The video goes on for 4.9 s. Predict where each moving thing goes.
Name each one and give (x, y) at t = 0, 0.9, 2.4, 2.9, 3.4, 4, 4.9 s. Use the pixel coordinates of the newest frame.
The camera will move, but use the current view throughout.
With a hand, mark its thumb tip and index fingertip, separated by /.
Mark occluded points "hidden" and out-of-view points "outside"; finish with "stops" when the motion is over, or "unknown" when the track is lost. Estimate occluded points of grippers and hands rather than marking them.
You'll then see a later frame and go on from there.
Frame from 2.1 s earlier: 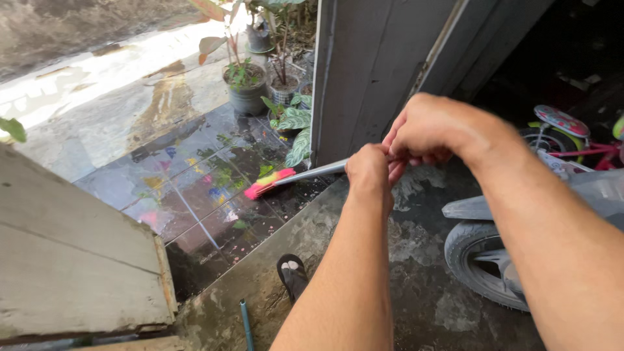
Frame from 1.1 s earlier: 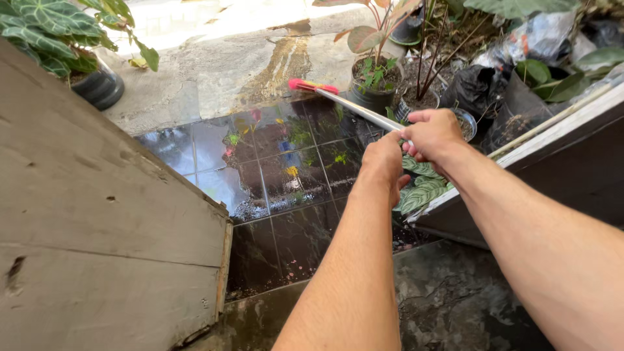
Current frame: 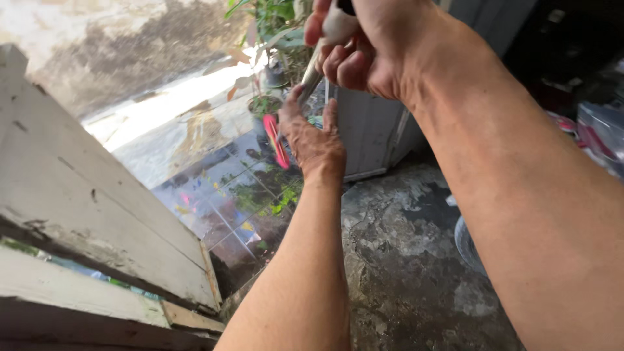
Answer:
long-handled floor brush with red head: (308, 83) (466, 234) hidden outside outside hidden hidden
left hand: (334, 101)/(298, 81) (479, 175)/(477, 193) unknown
right hand: outside/(322, 26) (462, 264)/(468, 246) outside outside outside unknown

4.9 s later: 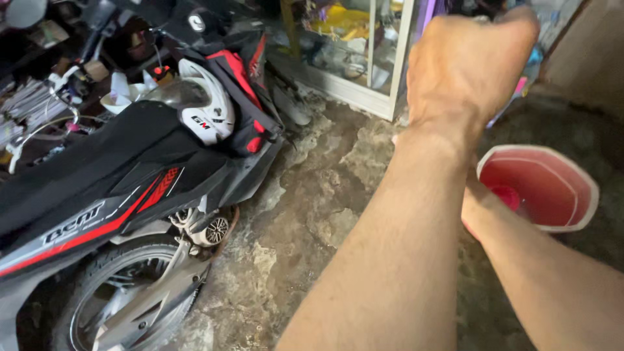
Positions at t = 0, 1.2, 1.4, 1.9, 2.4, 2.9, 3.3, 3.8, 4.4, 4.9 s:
long-handled floor brush with red head: hidden (467, 217) (508, 175) (491, 162) (430, 211) (423, 224) (381, 234) (333, 240) (344, 233) (376, 220)
red bucket with white rim: (534, 189) (534, 189) (534, 189) (534, 189) (535, 192) (516, 202) (465, 200) (410, 188) (422, 185) (407, 183)
pink plastic water dipper: (503, 198) (503, 198) (503, 198) (503, 198) (503, 198) (490, 205) (443, 204) (392, 194) (393, 199) (423, 162)
left hand: (516, 20)/(494, 49) (529, 177)/(504, 172) (517, 182)/(496, 174) (494, 170)/(483, 162) (472, 176)/(464, 158) (471, 178)/(460, 167) (418, 181)/(409, 170) (356, 183)/(348, 172) (372, 177)/(360, 170) (403, 168)/(395, 172)
right hand: (377, 156)/(379, 147) (539, 213)/(533, 210) (536, 220)/(528, 222) (527, 217)/(523, 219) (515, 221)/(514, 223) (489, 230)/(490, 234) (440, 219)/(437, 223) (391, 200)/(392, 205) (396, 201)/(401, 206) (427, 170)/(430, 175)

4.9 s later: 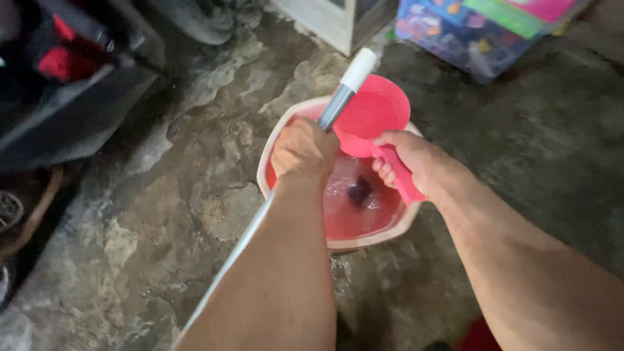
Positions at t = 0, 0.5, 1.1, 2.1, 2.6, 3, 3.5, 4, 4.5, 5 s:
long-handled floor brush with red head: (249, 234) (404, 211) outside hidden hidden hidden hidden hidden hidden hidden
pink plastic water dipper: (375, 125) (586, 134) outside (472, 109) (352, 184) stops
left hand: (323, 130)/(311, 137) outside/(580, 35) unknown
right hand: (375, 141)/(379, 153) (586, 133)/(573, 133) outside outside outside unknown

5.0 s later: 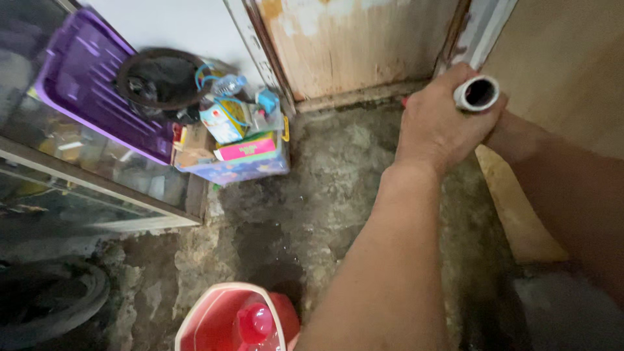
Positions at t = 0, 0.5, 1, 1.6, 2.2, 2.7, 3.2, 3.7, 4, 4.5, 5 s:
long-handled floor brush with red head: (470, 99) (450, 144) (475, 175) (370, 125) (336, 185) (310, 326) outside outside outside hidden hidden
left hand: (499, 97)/(479, 90) (496, 158)/(470, 164) (611, 124)/(497, 120) (394, 141)/(381, 135) (339, 203)/(326, 189) outside outside outside outside unknown
right hand: (410, 119)/(410, 108) (452, 168)/(449, 157) (421, 166)/(412, 148) (385, 121)/(371, 117) (332, 168)/(330, 170) (301, 289)/(302, 270) outside outside/(331, 347) outside outside outside

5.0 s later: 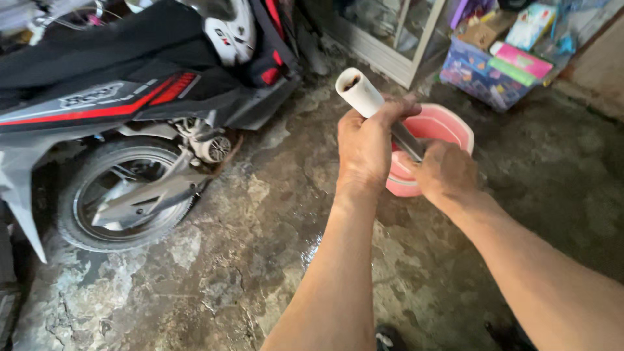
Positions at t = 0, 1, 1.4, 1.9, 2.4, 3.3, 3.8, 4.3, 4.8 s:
long-handled floor brush with red head: (409, 144) (312, 199) (218, 208) (246, 238) (40, 322) (41, 254) (106, 248) outside outside
left hand: (404, 100)/(411, 104) (280, 173)/(280, 190) (115, 148)/(133, 171) (159, 232)/(171, 243) outside outside outside outside outside
right hand: (397, 155)/(420, 155) (309, 205)/(319, 199) (224, 214)/(243, 205) (269, 240)/(268, 232) (89, 289)/(98, 273) (26, 241)/(11, 234) (149, 250)/(139, 245) outside outside

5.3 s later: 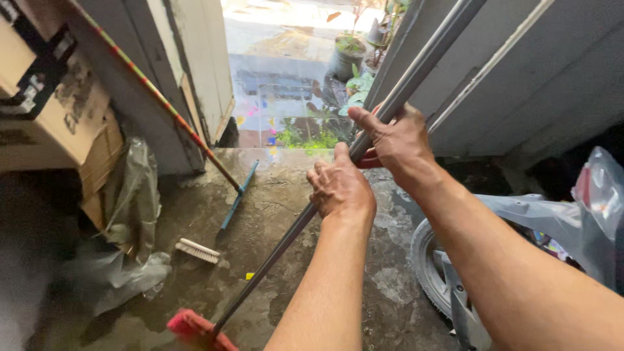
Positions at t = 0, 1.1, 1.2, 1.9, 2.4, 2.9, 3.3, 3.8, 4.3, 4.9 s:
long-handled floor brush with red head: (327, 190) (340, 143) (347, 142) (358, 251) (332, 210) (323, 145) (317, 140) (324, 114) (340, 93) (376, 94)
left hand: (348, 171)/(341, 157) (360, 138)/(353, 129) (359, 144)/(354, 135) (384, 231)/(382, 237) (349, 216)/(348, 223) (332, 153)/(335, 160) (337, 148)/(340, 151) (342, 120)/(343, 128) (361, 92)/(365, 111) (371, 88)/(368, 108)
right hand: (352, 116)/(368, 119) (356, 116)/(360, 100) (360, 127)/(363, 111) (425, 303)/(407, 294) (353, 256)/(352, 252) (332, 173)/(327, 169) (337, 164)/(334, 166) (334, 140)/(333, 143) (367, 88)/(360, 94) (401, 92)/(397, 97)

